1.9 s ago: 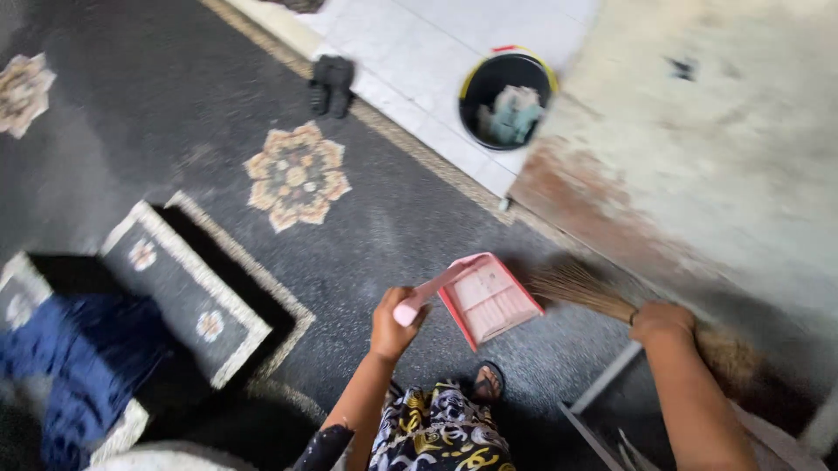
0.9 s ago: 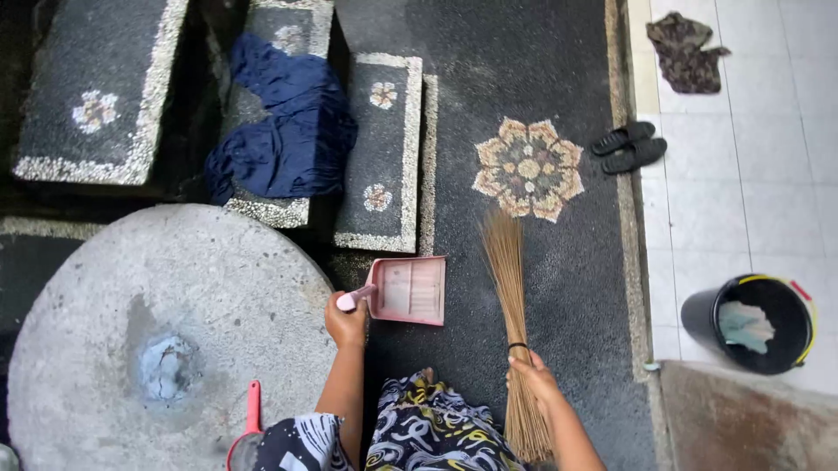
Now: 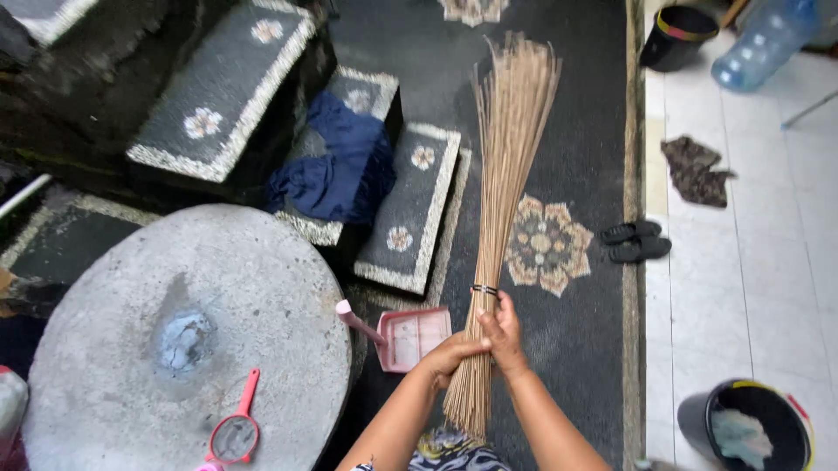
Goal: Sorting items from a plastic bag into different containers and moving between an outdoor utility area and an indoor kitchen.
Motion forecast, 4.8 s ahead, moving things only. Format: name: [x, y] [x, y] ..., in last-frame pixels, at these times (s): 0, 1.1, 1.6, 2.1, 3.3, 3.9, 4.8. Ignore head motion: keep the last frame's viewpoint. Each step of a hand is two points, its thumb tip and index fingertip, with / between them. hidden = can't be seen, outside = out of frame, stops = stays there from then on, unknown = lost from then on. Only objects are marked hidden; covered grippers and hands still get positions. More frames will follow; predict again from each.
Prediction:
straw stick broom: [495, 242] [472, 217] [479, 210] [533, 317] [357, 195] [382, 204] [406, 178]
left hand: [491, 345]/[500, 342] [472, 354]/[475, 313] [480, 360]/[462, 322] [476, 358]/[468, 329] [388, 165]/[390, 172] [424, 176]/[431, 190] [433, 160]/[450, 177]
right hand: [482, 312]/[496, 290] [455, 284]/[446, 234] [447, 263]/[450, 230] [513, 345]/[511, 355] outside [532, 453]/[601, 286] [548, 369]/[628, 232]

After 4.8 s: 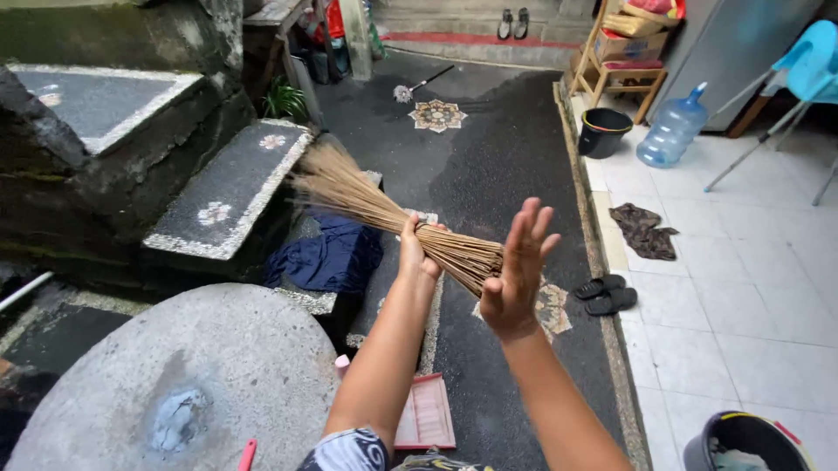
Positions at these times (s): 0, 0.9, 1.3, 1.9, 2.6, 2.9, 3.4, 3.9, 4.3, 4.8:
straw stick broom: [399, 221] [451, 275] [635, 434] outside outside outside outside outside hidden hidden
left hand: [417, 216]/[431, 227] [464, 274]/[466, 288] [616, 416]/[615, 459] outside outside [795, 434]/[774, 409] [798, 265]/[786, 247] [804, 258]/[802, 223] outside outside
right hand: [502, 297]/[536, 213] [582, 367]/[580, 293] [617, 436]/[657, 438] outside outside [829, 433]/outside outside outside outside outside

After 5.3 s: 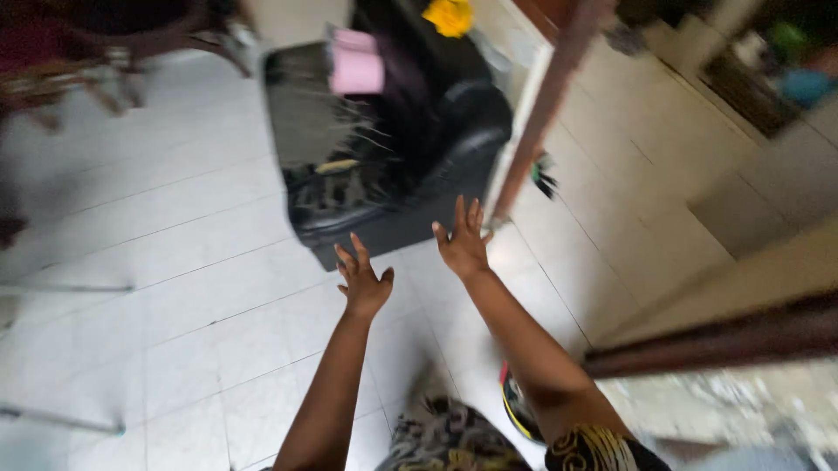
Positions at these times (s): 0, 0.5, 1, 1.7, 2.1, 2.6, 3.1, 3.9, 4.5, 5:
left hand: [391, 271]/[354, 237] [546, 166]/[533, 126] [643, 102]/[634, 88] [750, 12]/[740, 0] outside outside outside outside outside outside
right hand: [436, 223]/[461, 200] [586, 144]/[614, 139] [661, 77]/[690, 74] outside outside outside outside outside outside outside

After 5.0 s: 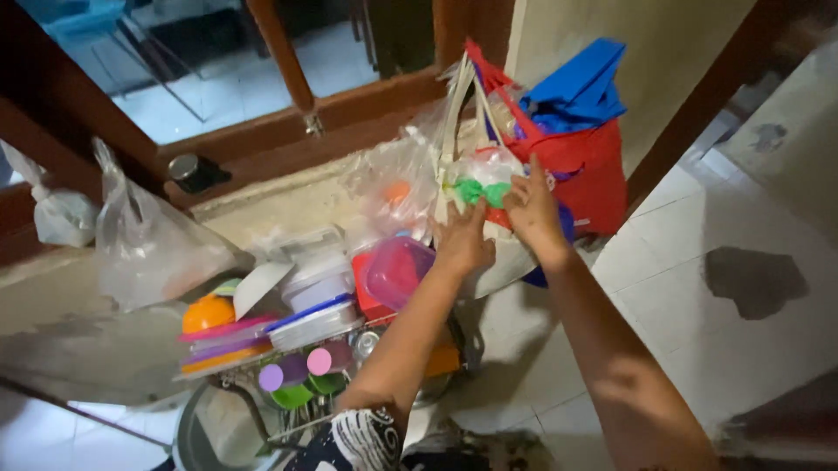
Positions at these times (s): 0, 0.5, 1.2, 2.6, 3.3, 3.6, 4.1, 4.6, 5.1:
white translucent plastic bag: [490, 167] [490, 167] [490, 167] [495, 172] [477, 148] [467, 137] [469, 190] [309, 434] outside
left hand: [492, 244]/[481, 203] [480, 263]/[479, 250] [518, 257]/[497, 211] [522, 195]/[470, 176] [474, 157]/[454, 159] [433, 171]/[418, 169] [435, 232]/[408, 220] outside outside
right hand: [506, 200]/[536, 156] [484, 208]/[480, 208] [498, 203]/[490, 215] [504, 147]/[497, 146] [492, 150]/[488, 137] [516, 123]/[508, 97] [511, 153]/[513, 149] [386, 330]/[360, 341] outside

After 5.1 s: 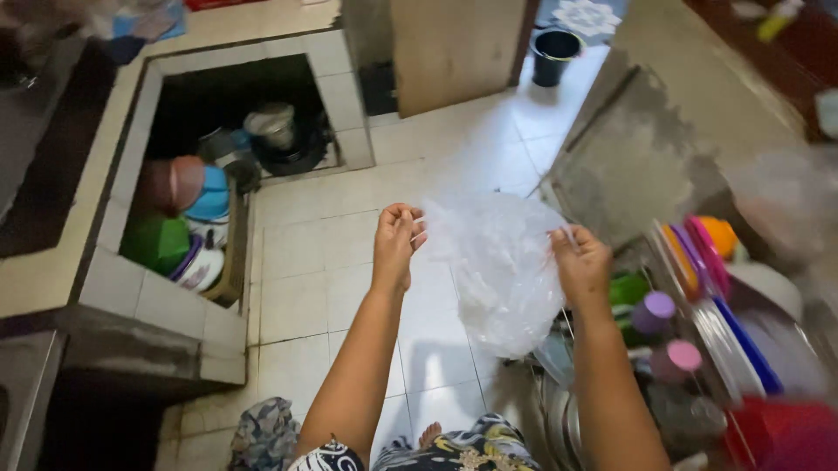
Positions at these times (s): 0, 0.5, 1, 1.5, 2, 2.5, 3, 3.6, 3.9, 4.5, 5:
white translucent plastic bag: [498, 268] [468, 139] [426, 94] outside outside outside outside outside outside outside outside
left hand: [406, 211]/[406, 211] [389, 147]/[390, 157] [408, 24]/[416, 21] outside outside outside outside outside outside outside outside
right hand: [558, 233]/[555, 234] [522, 116]/[521, 123] [444, 84]/[438, 81] [469, 21]/outside [520, 4]/outside outside outside outside outside outside outside

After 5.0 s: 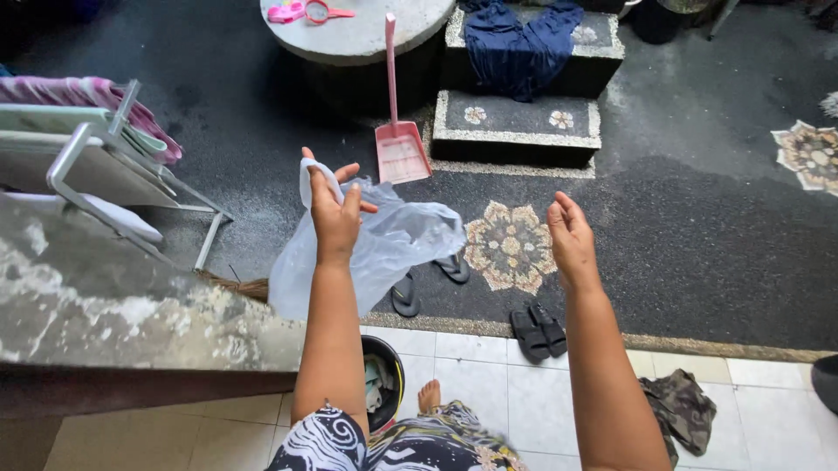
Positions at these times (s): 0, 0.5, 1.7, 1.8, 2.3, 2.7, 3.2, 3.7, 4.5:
straw stick broom: [242, 288] [242, 288] [242, 288] [242, 288] [242, 288] [242, 288] [242, 288] [242, 288] [221, 289]
white translucent plastic bag: [363, 246] [375, 173] [625, 119] [620, 114] [580, 117] [581, 194] [522, 301] [514, 309] [364, 347]
left hand: [352, 185]/[299, 149] [412, 116]/[381, 79] [619, 88]/[645, 64] [613, 87]/[640, 65] [616, 142]/[651, 132] [572, 223]/[608, 229] [538, 284]/[567, 303] [485, 301]/[496, 329] [356, 333]/[358, 364]
right hand: [552, 208]/[557, 193] [558, 132]/[559, 125] [674, 124]/[689, 143] [665, 123]/[680, 143] [638, 167]/[652, 192] [571, 251]/[580, 286] [499, 342]/[499, 367] [431, 340]/[438, 317] [215, 266]/[226, 274]

